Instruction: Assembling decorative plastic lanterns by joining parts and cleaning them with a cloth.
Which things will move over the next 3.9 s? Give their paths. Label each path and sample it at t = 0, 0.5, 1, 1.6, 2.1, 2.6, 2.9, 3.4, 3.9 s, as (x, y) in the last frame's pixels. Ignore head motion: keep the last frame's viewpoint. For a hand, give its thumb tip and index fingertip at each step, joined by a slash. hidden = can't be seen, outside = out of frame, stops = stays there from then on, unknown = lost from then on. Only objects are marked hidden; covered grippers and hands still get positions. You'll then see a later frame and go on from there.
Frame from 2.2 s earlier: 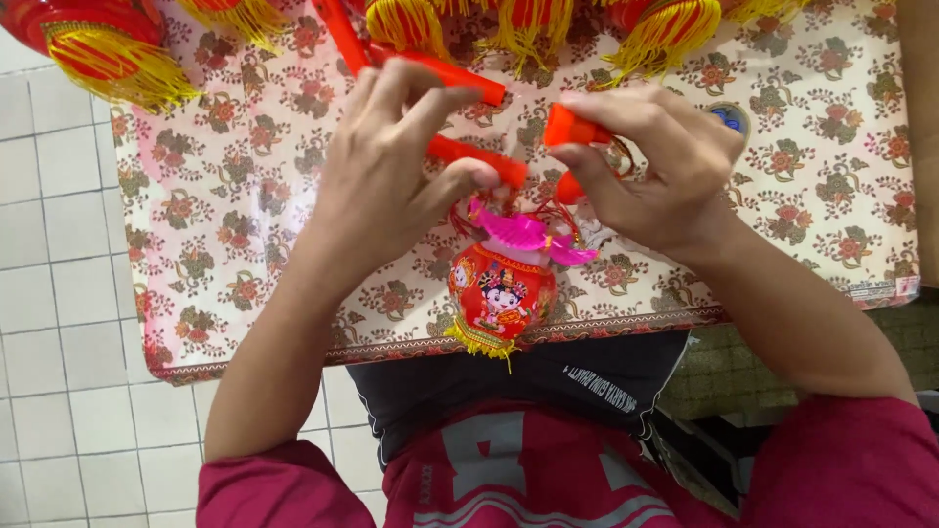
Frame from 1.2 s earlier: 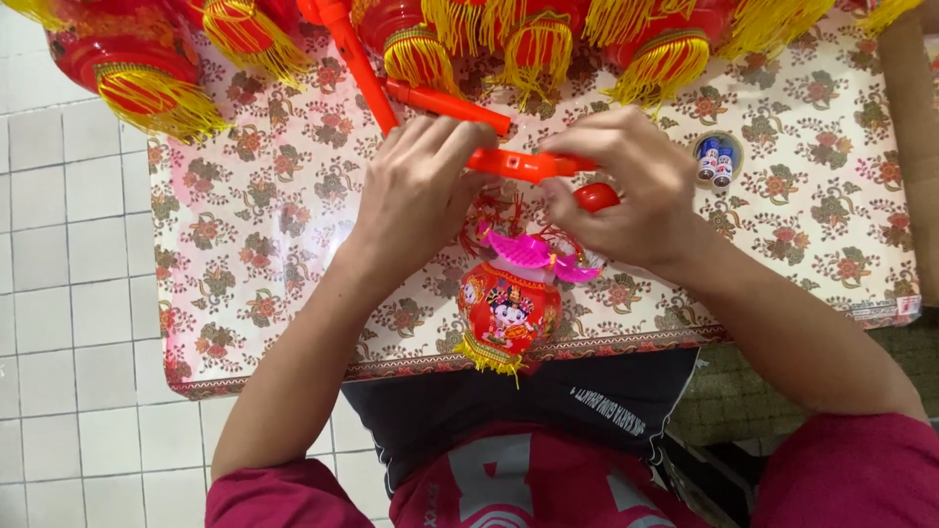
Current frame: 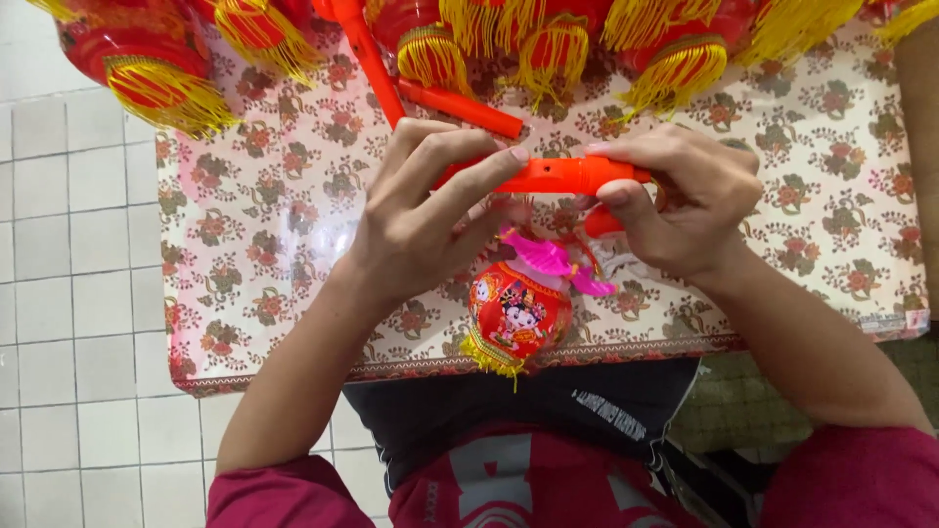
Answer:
red plastic handle tube: (521, 176) (537, 164) (508, 176) (520, 171) (511, 173) (505, 175) (505, 169) (506, 170) (489, 142)
red handle cap with wire: (602, 176) (616, 151) (595, 171) (589, 162) (583, 171) (577, 177) (589, 172) (588, 162) (588, 157)
left hand: (522, 201)/(519, 151) (506, 176)/(502, 163) (483, 173)/(498, 160) (489, 164)/(494, 166) (499, 190)/(494, 152) (502, 184)/(492, 151) (501, 184)/(501, 109) (476, 150)/(483, 160) (447, 135)/(463, 125)
right hand: (613, 192)/(598, 153) (617, 173)/(617, 140) (608, 184)/(591, 147) (582, 165)/(589, 156) (581, 170)/(582, 148) (572, 195)/(574, 154) (582, 182)/(590, 151) (597, 169)/(578, 140) (582, 191)/(597, 161)

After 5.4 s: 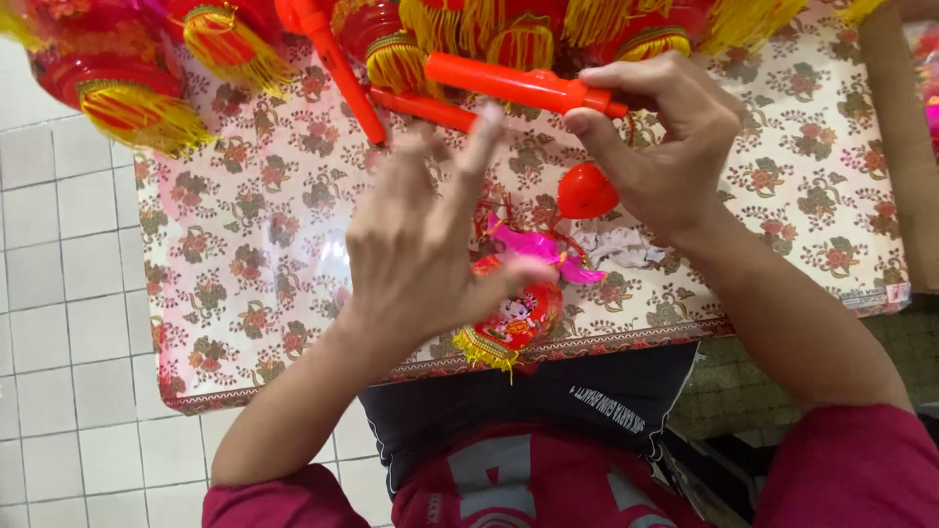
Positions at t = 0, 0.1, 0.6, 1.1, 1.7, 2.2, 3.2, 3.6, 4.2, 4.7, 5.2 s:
small red lantern with pink roof: (519, 299) (519, 299) (470, 198) (474, 182) (530, 218) (437, 120) (528, 182) (532, 185) (538, 181) (538, 189) (522, 196)
red plastic handle tube: (499, 82) (497, 86) (568, 50) (518, 239) (490, 261) (422, 205) (477, 273) (480, 270) (478, 284) (479, 283) (469, 274)
red handle cap with wire: (591, 101) (596, 101) (633, 97) (555, 142) (486, 189) (343, 126) (439, 196) (445, 209) (447, 192) (455, 194) (440, 179)
white cleaning cloth: (619, 246) (619, 246) (619, 246) (619, 246) (619, 246) (575, 267) (523, 217) (608, 190) (568, 180) (549, 283) (545, 225)
left hand: (553, 272)/(491, 116) (574, 319)/(514, 147) (460, 179)/(413, 73) (479, 216)/(460, 83) (549, 254)/(525, 146) (449, 182)/(417, 66) (498, 236)/(502, 174) (523, 279)/(496, 142) (516, 255)/(501, 135) (524, 258)/(511, 124) (491, 225)/(489, 119)
right hand: (574, 111)/(591, 77) (581, 106)/(591, 80) (645, 119)/(677, 99) (554, 149)/(541, 157) (522, 209)/(517, 169) (568, 294)/(538, 245) (503, 267)/(475, 280) (546, 329)/(517, 278) (513, 273)/(491, 278) (564, 321)/(520, 223) (579, 281)/(520, 161)

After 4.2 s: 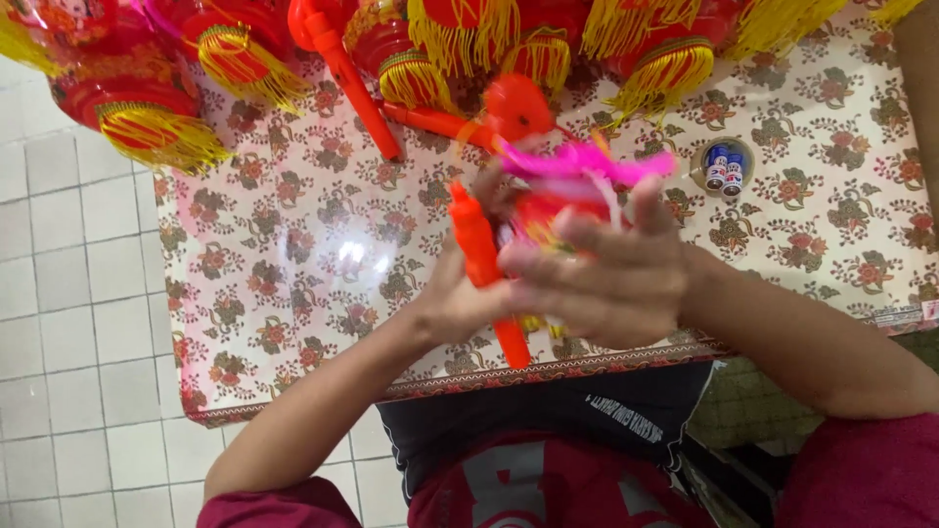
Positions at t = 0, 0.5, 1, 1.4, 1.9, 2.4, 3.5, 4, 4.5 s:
small red lantern with pink roof: (565, 213) (566, 225) (550, 226) (551, 218) (550, 184) (489, 153) (459, 137) (492, 154) (494, 180)
red plastic handle tube: (499, 308) (500, 309) (489, 296) (488, 284) (490, 265) (444, 253) (422, 231) (452, 246) (449, 262)
red handle cap with wire: (467, 214) (475, 218) (458, 200) (475, 187) (453, 174) (410, 149) (367, 135) (398, 151) (402, 160)
white cleaning cloth: (594, 205) (573, 310) (570, 252) (569, 279) (642, 234) (497, 174) (559, 124) (548, 187) (553, 230)
left hand: (538, 278)/(521, 154) (547, 285)/(532, 143) (512, 250)/(508, 136) (511, 224)/(535, 134) (479, 199)/(524, 174) (441, 180)/(498, 153) (413, 154)/(454, 126) (458, 173)/(474, 154) (451, 200)/(474, 150)
right hand: (534, 296)/(512, 303) (587, 345)/(542, 246) (604, 305)/(542, 181) (578, 328)/(543, 241) (643, 268)/(680, 263) (524, 193)/(499, 219) (564, 153)/(564, 127) (524, 225)/(518, 226) (526, 259)/(523, 266)

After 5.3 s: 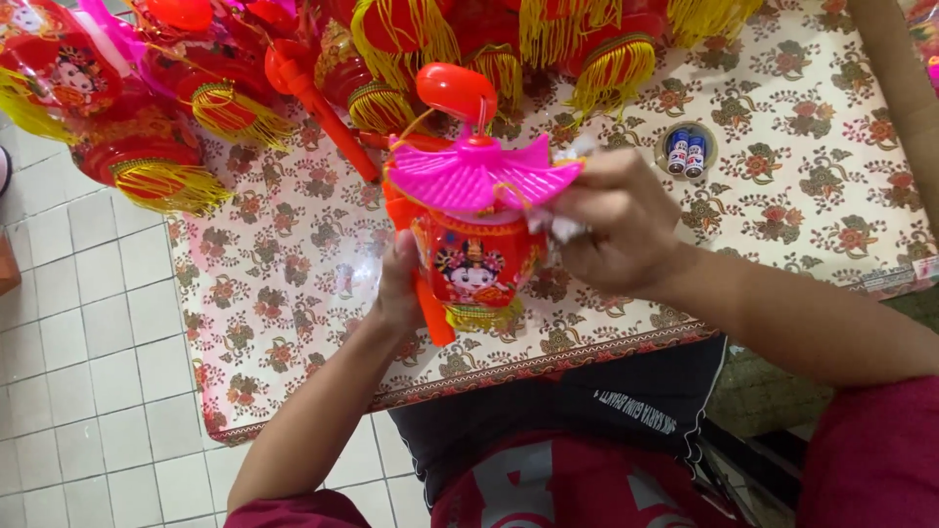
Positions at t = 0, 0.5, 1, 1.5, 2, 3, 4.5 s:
small red lantern with pink roof: (475, 235) (464, 221) (447, 194) (448, 207) (471, 216) (452, 181) outside
red plastic handle tube: (427, 293) (386, 237) (415, 270) (415, 281) (393, 234) (415, 247) outside
red handle cap with wire: (396, 198) (373, 187) (350, 176) (337, 192) (357, 191) (353, 198) hidden
white cleaning cloth: (565, 220) (580, 192) (537, 244) (533, 253) (580, 210) (511, 209) (511, 209)
left hand: (392, 225)/(465, 195) (374, 212)/(450, 173) (417, 237)/(432, 174) (401, 239)/(457, 183) (422, 242)/(460, 194) (430, 225)/(435, 132) outside
right hand: (533, 248)/(519, 231) (561, 241)/(566, 217) (525, 271)/(513, 254) (517, 269)/(519, 266) (563, 241)/(554, 227) (523, 232)/(542, 119) outside

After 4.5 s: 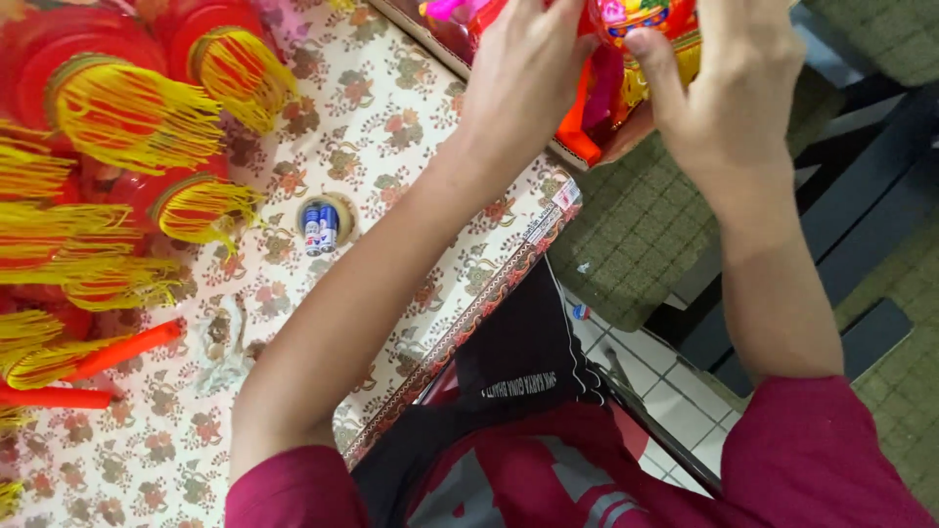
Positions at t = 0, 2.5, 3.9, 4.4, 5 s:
large red cylindrical lantern: hidden hidden (232, 292) (258, 464) outside
red plastic handle tube: hidden hidden outside (45, 524) (74, 491)
red handle cap with wire: hidden hidden outside (59, 489) (109, 448)
left hand: (587, 37)/outside outside outside (66, 520)/(37, 499) (107, 471)/(61, 482)
right hand: (641, 33)/outside outside (389, 375)/(221, 256) (351, 484)/(223, 417) (102, 467)/(114, 433)

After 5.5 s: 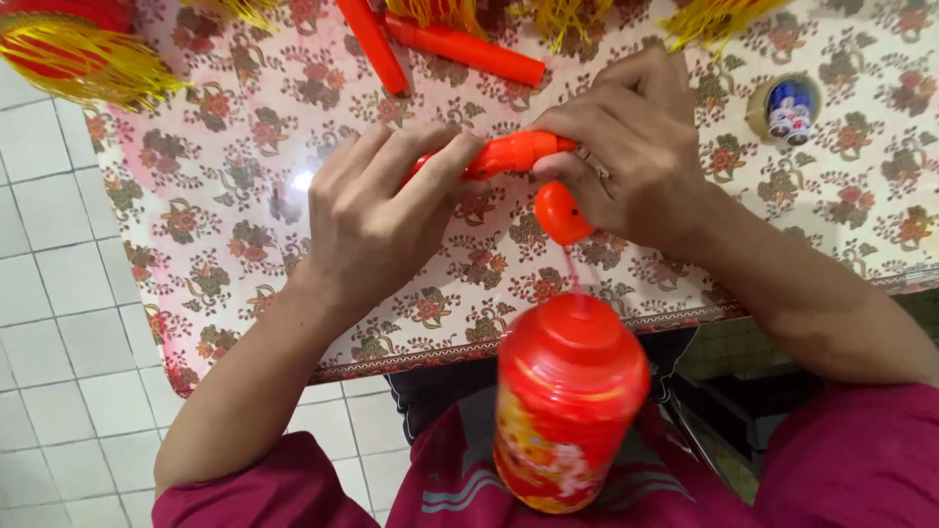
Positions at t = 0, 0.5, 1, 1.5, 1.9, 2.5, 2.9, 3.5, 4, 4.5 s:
large red cylindrical lantern: (568, 403) (592, 406) (599, 420) (599, 424) (600, 417) (596, 419) (600, 420) (601, 425) (609, 430) (596, 446)
red plastic handle tube: (458, 161) (490, 155) (480, 135) (480, 151) (480, 156) (487, 165) (479, 163) (472, 171) (414, 159) (468, 116)
red handle cap with wire: (537, 147) (556, 133) (558, 104) (553, 117) (553, 112) (546, 129) (551, 121) (545, 139) (595, 88) (548, 113)
left hand: (472, 158)/(471, 138) (507, 210)/(481, 120) (463, 135)/(488, 106) (508, 176)/(466, 137) (514, 198)/(473, 138) (487, 183)/(485, 189) (511, 185)/(469, 145) (501, 178)/(480, 156) (494, 183)/(499, 134) (555, 141)/(541, 90)
right hand: (531, 163)/(540, 123) (546, 145)/(555, 100) (557, 128)/(558, 74) (544, 130)/(559, 88) (551, 125)/(563, 84) (547, 146)/(554, 110) (552, 136)/(557, 99) (542, 152)/(547, 119) (587, 119)/(630, 70) (560, 131)/(576, 109)

